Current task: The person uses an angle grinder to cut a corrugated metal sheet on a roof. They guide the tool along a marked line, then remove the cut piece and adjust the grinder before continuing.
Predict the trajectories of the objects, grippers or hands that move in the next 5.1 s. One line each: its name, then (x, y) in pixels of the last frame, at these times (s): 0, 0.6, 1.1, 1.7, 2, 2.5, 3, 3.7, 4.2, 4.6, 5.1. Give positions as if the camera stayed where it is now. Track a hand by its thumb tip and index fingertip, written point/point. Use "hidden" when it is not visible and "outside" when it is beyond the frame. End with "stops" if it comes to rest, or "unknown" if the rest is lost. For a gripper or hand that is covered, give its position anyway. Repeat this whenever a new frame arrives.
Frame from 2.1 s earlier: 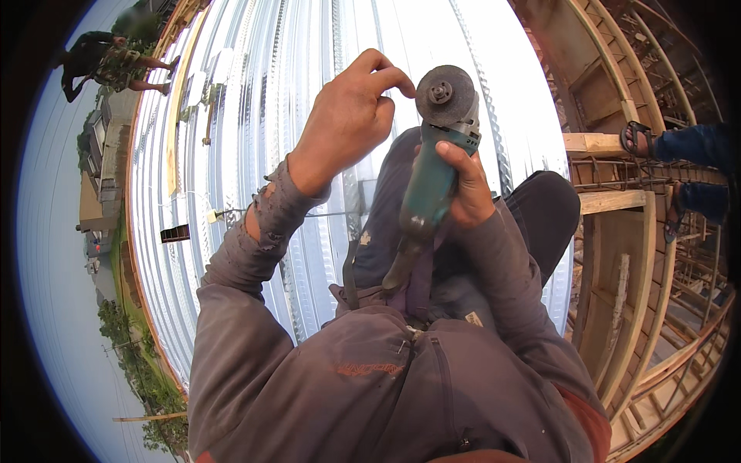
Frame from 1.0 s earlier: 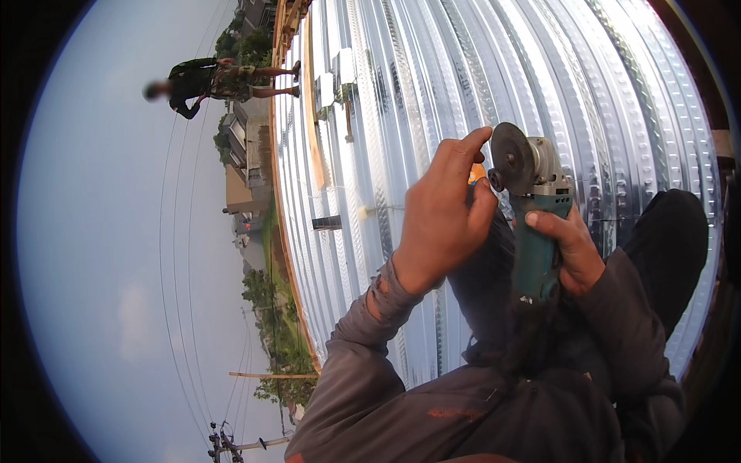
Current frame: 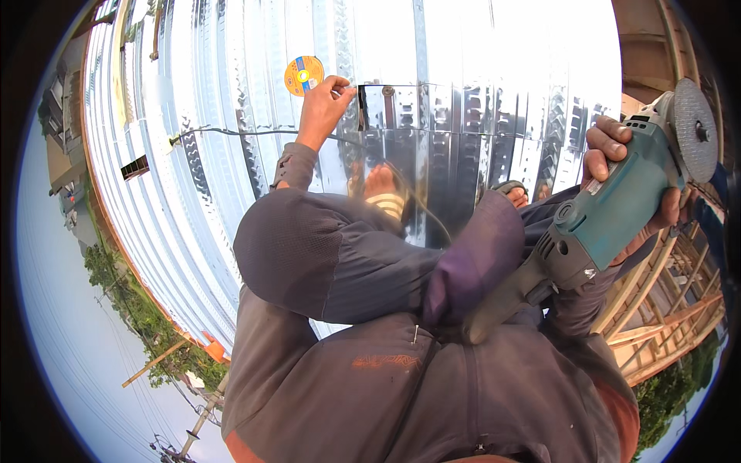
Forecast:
teal angle grinder: (619, 199) (568, 171) (536, 146) (508, 144) (517, 143) (518, 138) (558, 158) (268, 334) (557, 76) (612, 127) (599, 163)
small worn dark cutting disc: (695, 130) (628, 80) (584, 32) outside outside outside outside stops
small round metal lock nut: hidden (389, 57) (391, 33) stops
left hand: (353, 88)/(343, 83) (396, 63)/(381, 57) (567, 44)/outside unknown
right hand: (676, 199)/(616, 126) (625, 148)/(561, 104) (576, 107)/(520, 83) (567, 109)/(517, 39) (588, 122)/(536, 39) (569, 111)/(529, 33) (610, 129)/(554, 49) unknown

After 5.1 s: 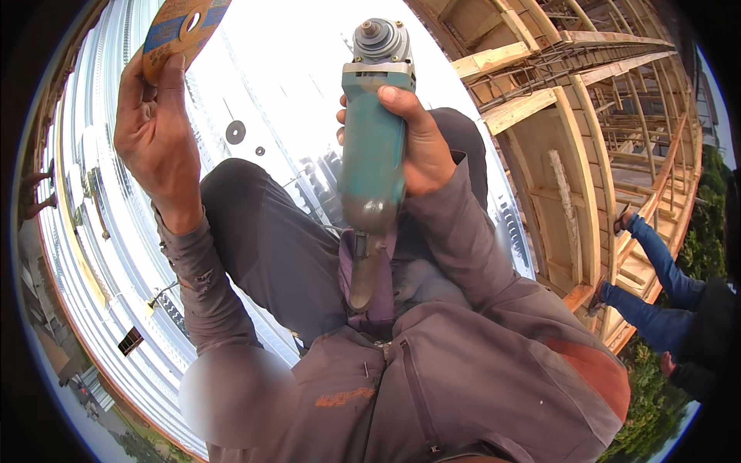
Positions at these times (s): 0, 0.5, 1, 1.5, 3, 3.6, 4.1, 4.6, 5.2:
teal angle grinder: (374, 145) (443, 179) (444, 164) (461, 162) (459, 104) (462, 173) (490, 132) (469, 126) (438, 131)
orange-labelled cutting disc with grey back: (188, 25) (525, 88) (582, 117) (571, 104) (528, 62) (541, 77) (543, 62) (522, 45) (483, 48)
small round metal lock nut: (261, 150) (261, 150) (261, 150) (261, 150) (261, 150) (261, 150) (261, 150) (261, 144) (269, 118)
left hand: (185, 80)/(175, 56) (448, 84)/(507, 82) (446, 44)/(505, 63) (546, 391)/(570, 409) (653, 358)/(686, 343) (608, 168)/(644, 53) (334, 170)/(302, 144) (266, 149)/(258, 143) (259, 128)/(270, 108)
right hand: (385, 91)/(354, 87) (483, 128)/(434, 104) (479, 121)/(439, 92) (495, 119)/(466, 91) (480, 103)/(446, 82) (516, 118)/(480, 89) (537, 111)/(479, 80) (516, 94)/(463, 69) (480, 98)/(435, 81)

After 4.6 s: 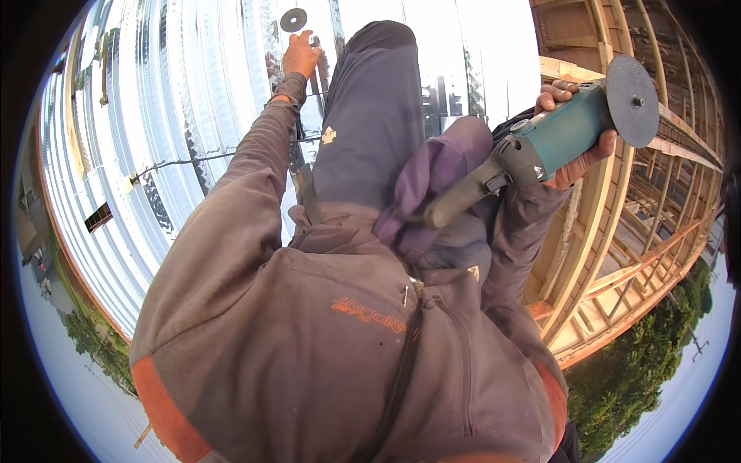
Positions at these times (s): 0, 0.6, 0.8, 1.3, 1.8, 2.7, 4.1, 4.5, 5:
teal angle grinder: (562, 135) (535, 124) (517, 147) (527, 207) (525, 213) (526, 209) (525, 211) (523, 212) (519, 205)
orange-labelled cutting disc with grey back: (632, 101) (610, 85) (589, 96) (590, 177) (590, 183) (590, 182) (590, 184) (593, 186) (590, 179)
small round metal lock nut: (314, 41) (377, 17) (521, 49) (655, 280) (644, 283) (646, 280) (648, 288) (648, 293) (649, 278)
left hand: (318, 47)/(310, 38) (350, 22)/(367, 8) (464, 35)/(472, 6) (608, 205)/(631, 199) (602, 209)/(623, 210) (603, 207)/(623, 198) (614, 194)/(619, 215) (610, 212)/(619, 217) (605, 204)/(622, 198)
right hand: (614, 139)/(585, 89) (586, 122)/(555, 80) (564, 136)/(535, 95) (564, 206)/(555, 158) (562, 214)/(552, 163) (563, 211)/(552, 162) (562, 212)/(552, 163) (563, 211)/(552, 163) (561, 204)/(549, 157)

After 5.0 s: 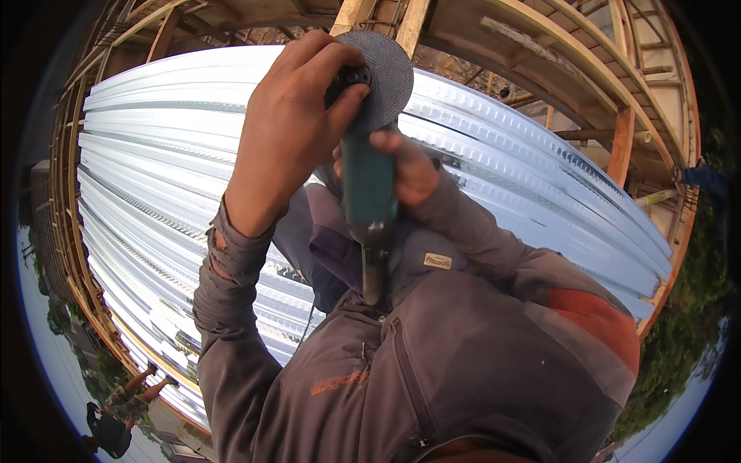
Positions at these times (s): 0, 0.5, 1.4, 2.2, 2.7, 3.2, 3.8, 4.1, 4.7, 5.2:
teal angle grinder: (369, 183) (342, 177) (306, 117) (315, 155) (322, 133) (338, 115) (335, 140) (344, 132) (361, 93) (311, 74)
orange-labelled cutting disc with grey back: (368, 79) (315, 61) (257, 61) hidden hidden hidden hidden hidden hidden outside
small round metal lock nut: (355, 76) (290, 63) hidden hidden hidden hidden hidden hidden hidden outside
left hand: (361, 86)/(353, 61) (306, 65)/(278, 63) (262, 29)/(263, 23) (271, 45)/(282, 38) (291, 65)/(299, 71) (317, 57)/(311, 46) (312, 65)/(306, 50) (295, 52)/(300, 51) (301, 59)/(294, 51) (255, 59)/(250, 60)
right hand: (375, 136)/(341, 127) (323, 133)/(327, 84) (274, 135)/(317, 64) (276, 139)/(318, 73) (290, 129)/(331, 66) (303, 107)/(337, 63) (309, 109)/(339, 63) (309, 111)/(343, 65) (326, 115)/(351, 70) (285, 37)/(317, 2)

